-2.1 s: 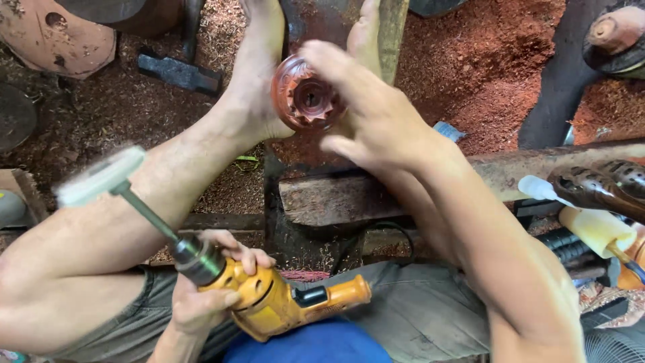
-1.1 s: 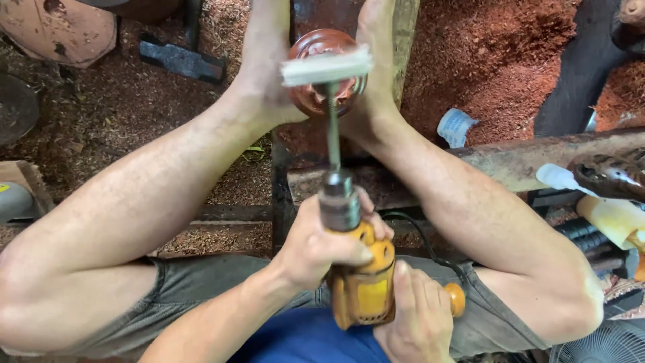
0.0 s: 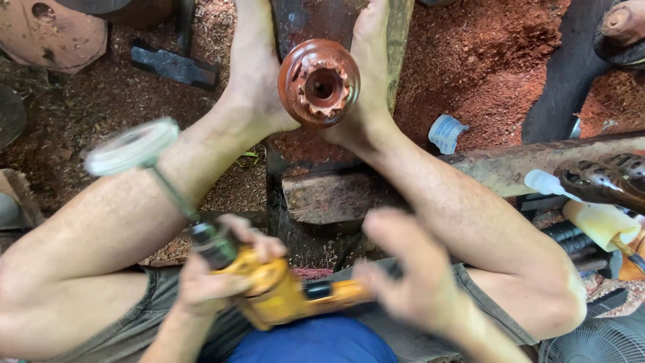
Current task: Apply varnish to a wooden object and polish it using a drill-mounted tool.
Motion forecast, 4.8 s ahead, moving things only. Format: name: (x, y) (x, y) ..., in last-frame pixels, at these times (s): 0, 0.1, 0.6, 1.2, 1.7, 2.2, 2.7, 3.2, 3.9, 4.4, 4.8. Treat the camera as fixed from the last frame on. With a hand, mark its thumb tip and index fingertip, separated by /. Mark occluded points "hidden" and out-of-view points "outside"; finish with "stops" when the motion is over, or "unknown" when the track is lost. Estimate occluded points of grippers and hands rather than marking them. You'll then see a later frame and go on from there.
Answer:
yellow electric drill with buffing wheel: (252, 277) (225, 278) (248, 267) (250, 263) (258, 260) (260, 255) (258, 255) (248, 264) (236, 277) (243, 278) (244, 279)
glossy orange-red carved wooden vase: (319, 83) (319, 83) (319, 83) (319, 83) (328, 80) (336, 70) (332, 86) (324, 105) (435, 207) (434, 296) (421, 287)
left hand: (245, 283)/(248, 238) (220, 288)/(223, 246) (247, 280)/(241, 245) (250, 278)/(245, 243) (259, 272)/(251, 239) (260, 269)/(254, 239) (259, 267)/(251, 239) (250, 270)/(247, 240) (235, 280)/(234, 249) (240, 281)/(239, 251) (242, 282)/(240, 254)
right hand: (356, 279)/(372, 228) (364, 208)/(392, 165) (344, 164)/(389, 137) (366, 165)/(383, 146) (367, 131)/(396, 93) (402, 97)/(391, 85) (358, 153)/(352, 130) (316, 136)/(354, 75) (540, 202)/(458, 139) (552, 298)/(500, 222) (534, 293)/(465, 219)

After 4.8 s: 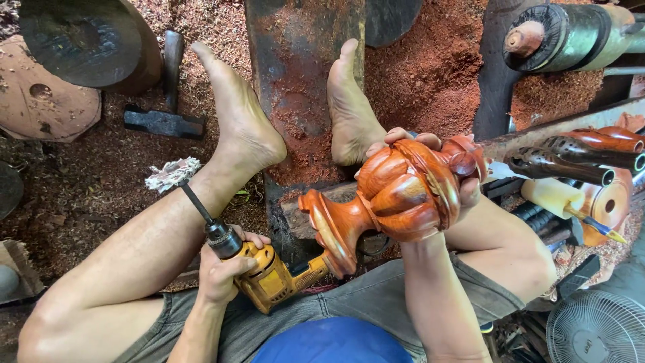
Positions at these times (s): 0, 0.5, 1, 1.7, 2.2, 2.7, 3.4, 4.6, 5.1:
yellow electric drill with buffing wheel: (252, 262) (252, 260) (256, 255) (253, 252) (255, 250) (257, 249) (254, 266) (331, 239) (336, 241)
glossy orange-red carved wooden vase: (400, 194) (395, 189) (337, 96) (331, 9) (337, 2) stops
dark red carved wooden vase: hidden hidden hidden outside outside outside (305, 115) (289, 106) (289, 106)
left hand: (251, 265)/(246, 240) (250, 263)/(247, 239) (255, 255)/(258, 238) (187, 40)/(239, 63) (207, 30)/(246, 39) (240, 222)/(255, 201) (258, 266)/(250, 238) (340, 226)/(331, 202) (341, 230)/(331, 207)
right hand: (483, 188)/(424, 146) (470, 199)/(417, 145) (329, 110)/(363, 64) (317, 6)/outside outside outside (299, 141)/(314, 66) (364, 302)/(366, 261) (379, 303)/(372, 260)

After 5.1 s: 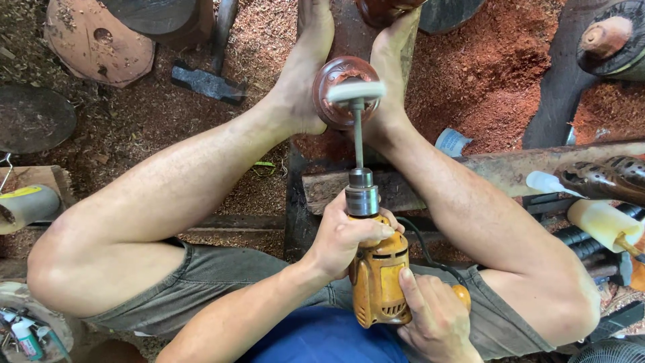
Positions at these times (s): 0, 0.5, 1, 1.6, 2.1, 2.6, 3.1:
yellow electric drill with buffing wheel: (373, 240) (336, 260) (293, 264) (382, 243) (381, 239) (383, 242) (388, 243)
left hand: (384, 229)/(375, 204) (337, 251)/(334, 214) (292, 261)/(290, 219) (394, 235)/(390, 201) (395, 226)/(386, 201) (396, 229)/(384, 204) (399, 231)/(386, 204)
right hand: (403, 313)/(408, 266) (379, 329)/(382, 266) (345, 106)/(377, 74) (374, 331)/(418, 259) (402, 309)/(417, 261) (413, 305)/(420, 261) (409, 305)/(424, 262)

